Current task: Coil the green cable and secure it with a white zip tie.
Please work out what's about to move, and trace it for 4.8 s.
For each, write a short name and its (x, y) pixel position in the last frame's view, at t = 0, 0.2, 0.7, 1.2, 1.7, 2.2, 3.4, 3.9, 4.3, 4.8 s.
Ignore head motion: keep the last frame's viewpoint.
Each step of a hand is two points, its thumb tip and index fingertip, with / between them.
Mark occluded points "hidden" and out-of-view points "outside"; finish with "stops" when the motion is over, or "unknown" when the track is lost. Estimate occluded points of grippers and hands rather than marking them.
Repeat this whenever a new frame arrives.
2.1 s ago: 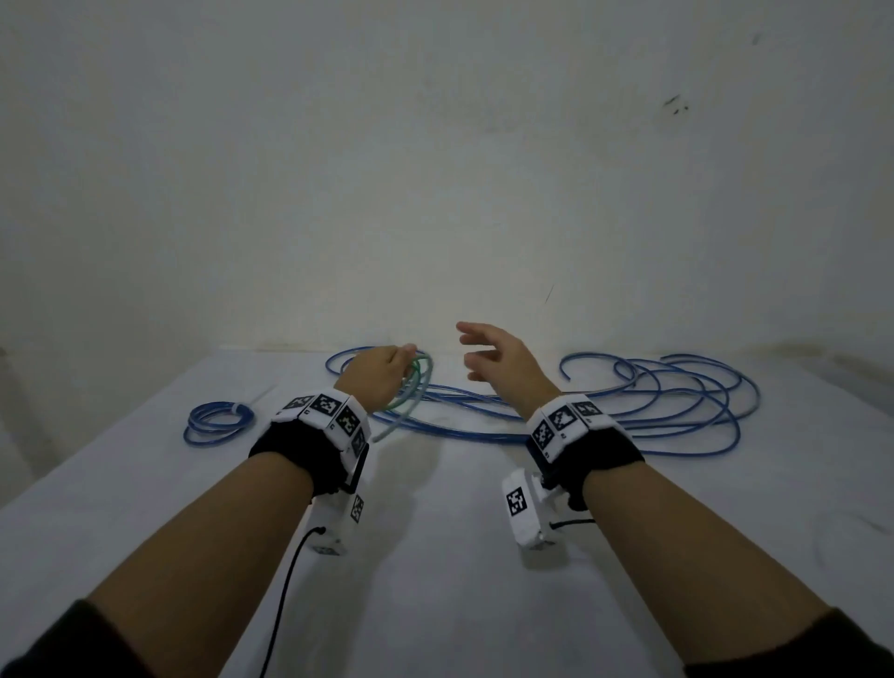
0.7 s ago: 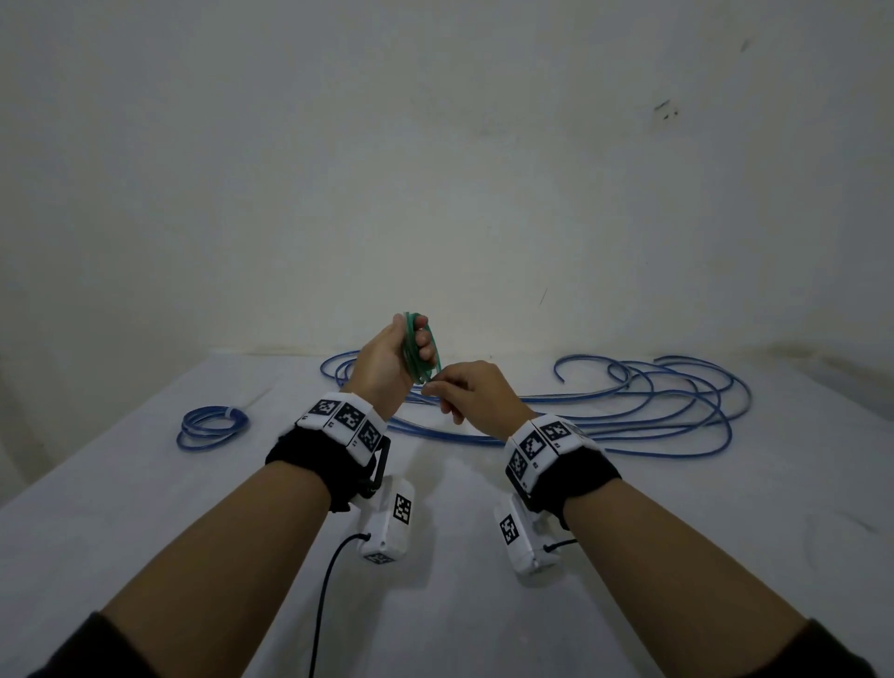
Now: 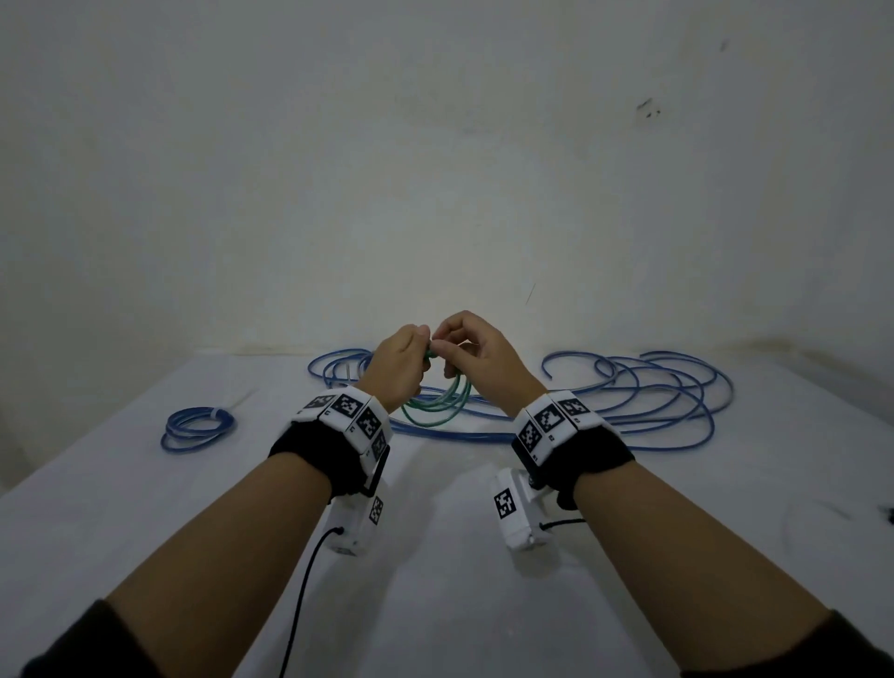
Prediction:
green cable: (437, 396) (450, 395) (550, 403) (662, 427) (664, 426) (559, 395) (436, 386) (428, 379) (427, 381) (438, 386)
white zip tie: hidden hidden hidden hidden hidden (624, 373) (466, 328) (445, 340) (440, 345) (449, 354)
left hand: (422, 324)/(429, 352) (438, 326)/(438, 349) (532, 346)/(545, 369) (649, 377)/(657, 405) (651, 376)/(659, 405) (548, 353)/(559, 381) (433, 339)/(430, 342) (424, 334)/(430, 329) (426, 335)/(435, 331) (435, 346)/(440, 343)
right hand: (433, 342)/(437, 339) (450, 345)/(451, 345) (551, 352)/(558, 353) (800, 487)/(766, 477) (793, 518)/(784, 506) (622, 365)/(625, 360) (465, 323)/(462, 342) (454, 330)/(457, 356) (442, 341)/(447, 364) (455, 338)/(459, 358)

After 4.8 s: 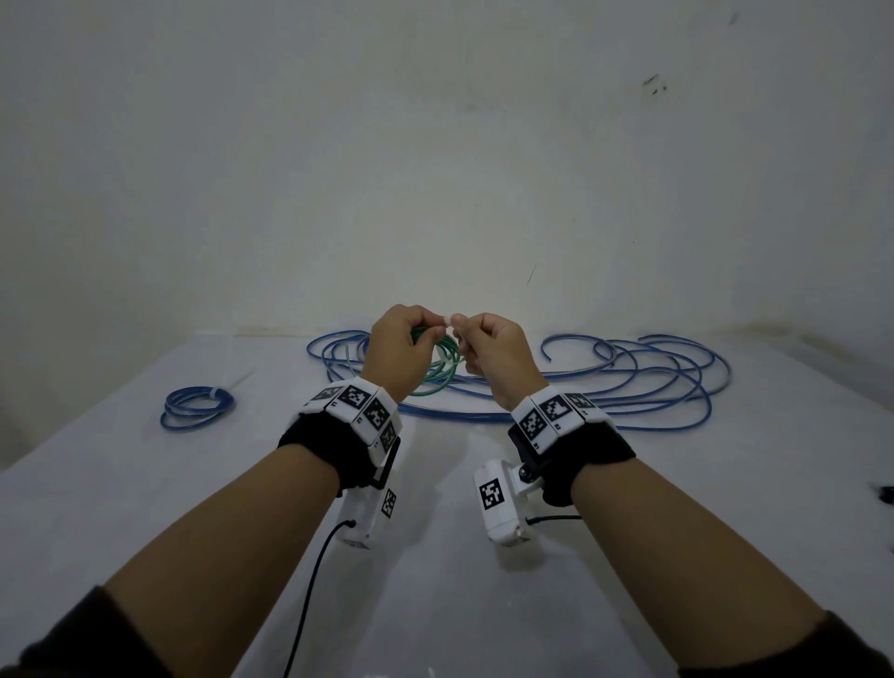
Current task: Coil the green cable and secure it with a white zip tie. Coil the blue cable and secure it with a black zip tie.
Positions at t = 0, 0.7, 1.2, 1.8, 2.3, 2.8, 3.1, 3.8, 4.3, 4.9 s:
green cable: (439, 365) (447, 380) (452, 390) (454, 399) (419, 367) (340, 362) (267, 361) (163, 414) (178, 415) (178, 415)
white zip tie: (450, 333) (459, 350) (466, 342) (468, 351) (420, 332) (355, 319) (287, 319) (194, 379) (195, 386) (195, 386)
left hand: (436, 325)/(441, 322) (449, 336)/(455, 340) (453, 337)/(462, 344) (462, 348)/(459, 360) (416, 321)/(414, 328) (333, 312)/(352, 309) (251, 326)/(262, 318) (146, 401)/(149, 398) (192, 296)/(199, 294) (402, 362)/(403, 359)
right hand: (455, 317)/(460, 337) (464, 329)/(462, 333) (475, 314)/(472, 327) (466, 327)/(474, 338) (431, 293)/(442, 301) (339, 325)/(348, 322) (292, 344)/(293, 339) (202, 400)/(199, 403) (314, 371)/(318, 375) (479, 425)/(472, 413)

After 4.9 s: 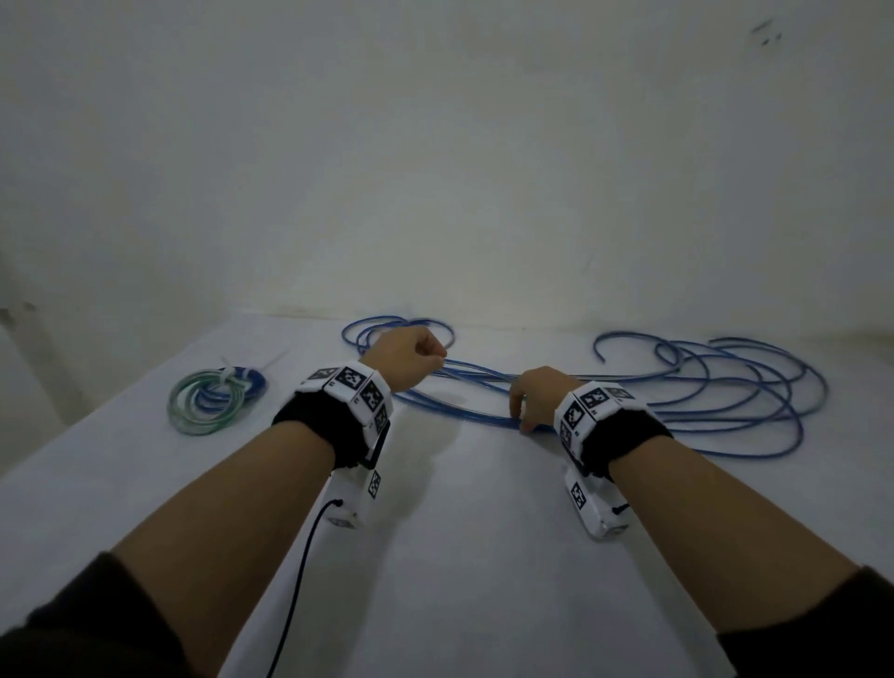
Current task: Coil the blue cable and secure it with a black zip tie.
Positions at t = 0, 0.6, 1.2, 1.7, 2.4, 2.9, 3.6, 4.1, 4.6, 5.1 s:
blue cable: hidden (495, 401) (495, 350) (475, 333) (472, 285) (480, 279) (444, 335) (461, 365) (451, 335) (452, 318)
left hand: (440, 358)/(441, 355) (463, 395)/(471, 376) (438, 355)/(438, 361) (420, 340)/(426, 350) (411, 309)/(422, 327) (421, 328)/(444, 320) (446, 309)/(450, 328) (463, 324)/(460, 366) (421, 298)/(429, 319) (450, 295)/(465, 305)
right hand: (522, 432)/(514, 417) (533, 408)/(522, 405) (539, 359)/(533, 351) (512, 330)/(503, 325) (530, 306)/(518, 301) (545, 318)/(544, 320) (472, 384)/(463, 377) (460, 353)/(482, 351) (556, 344)/(555, 341) (535, 349)/(526, 361)

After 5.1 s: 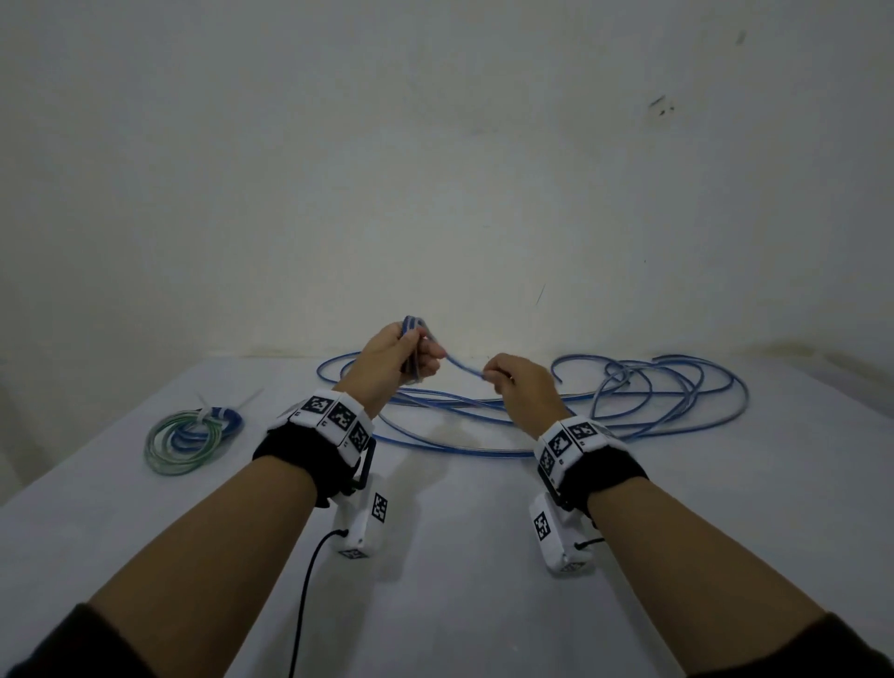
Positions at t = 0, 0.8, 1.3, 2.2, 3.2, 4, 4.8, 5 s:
blue cable: (416, 348) (428, 371) (437, 376) (423, 388) (424, 341) (435, 380) (443, 378) (446, 390)
left hand: (413, 328)/(426, 336) (426, 353)/(430, 366) (426, 362)/(432, 385) (414, 346)/(417, 378) (425, 326)/(437, 338) (415, 359)/(404, 387) (428, 369)/(406, 396) (439, 381)/(416, 413)
right hand: (492, 372)/(485, 383) (462, 377)/(452, 373) (478, 364)/(471, 365) (502, 358)/(490, 361) (468, 370)/(453, 385) (494, 389)/(488, 384) (501, 381)/(503, 378) (501, 373)/(492, 374)

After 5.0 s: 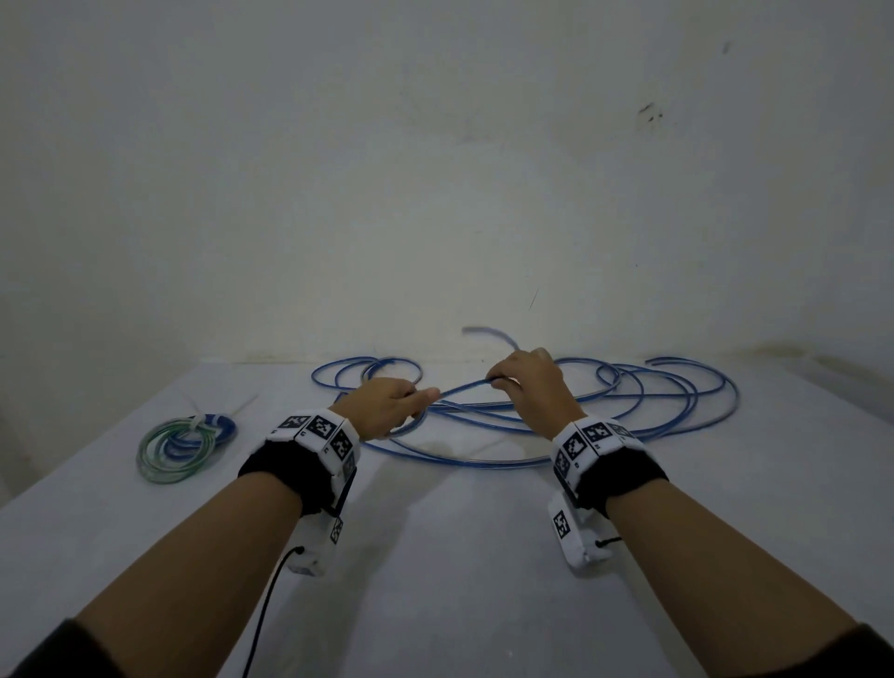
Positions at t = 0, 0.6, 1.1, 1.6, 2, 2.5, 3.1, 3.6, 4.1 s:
blue cable: (440, 394) (429, 369) (428, 365) (437, 372) (453, 400) (479, 419) (598, 420) (758, 458) (773, 470)
left hand: (433, 386)/(411, 418) (406, 326)/(414, 356) (393, 326)/(412, 344) (423, 331)/(425, 355) (451, 342)/(442, 377) (467, 349)/(475, 376) (592, 357)/(597, 389) (747, 391)/(750, 427) (762, 401)/(764, 441)
right hand: (495, 377)/(486, 379) (505, 381)/(502, 367) (466, 402)/(465, 394) (448, 418)/(452, 414) (464, 357)/(455, 345) (482, 383)/(485, 375) (604, 371)/(616, 374) (873, 477)/(859, 479) outside

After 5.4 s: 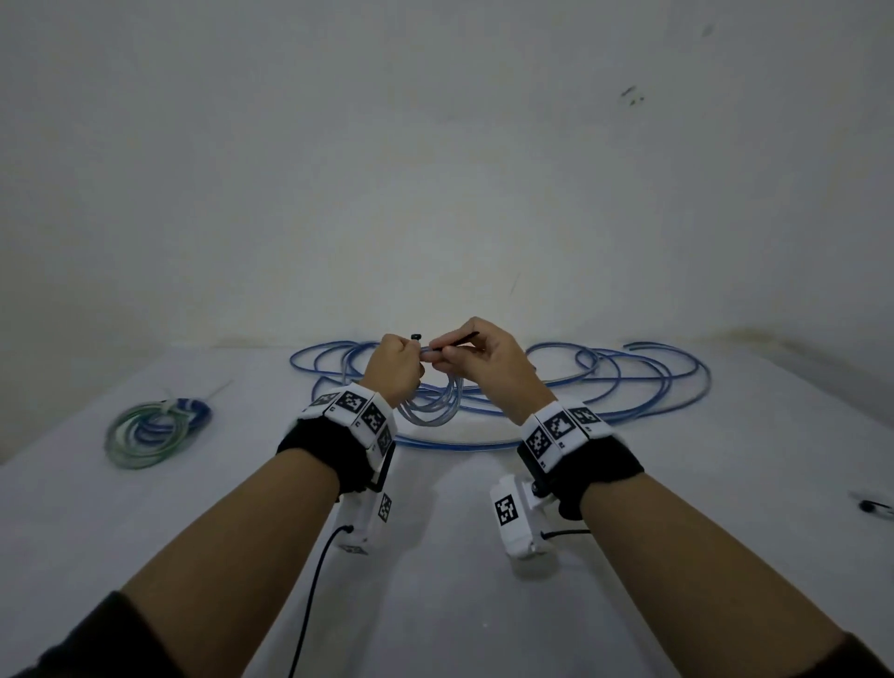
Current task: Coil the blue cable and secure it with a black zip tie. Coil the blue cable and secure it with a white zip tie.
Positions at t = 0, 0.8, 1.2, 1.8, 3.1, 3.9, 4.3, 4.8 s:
blue cable: (432, 394) (407, 387) (408, 385) (415, 394) (451, 409) (359, 378) (256, 386) (111, 442)
black zip tie: (447, 341) (418, 342) (421, 342) (429, 360) (473, 344) (348, 326) (265, 344) (131, 401)
left hand: (411, 343)/(419, 358) (402, 333)/(402, 336) (406, 335)/(405, 338) (419, 353)/(417, 358) (462, 365)/(459, 373) (346, 326)/(369, 333) (221, 356)/(236, 355) (87, 423)/(82, 424)
right hand: (446, 352)/(440, 348) (425, 342)/(431, 353) (431, 347)/(431, 356) (435, 348)/(433, 347) (461, 338)/(468, 347) (355, 345)/(352, 353) (271, 364)/(282, 357) (140, 426)/(144, 420)

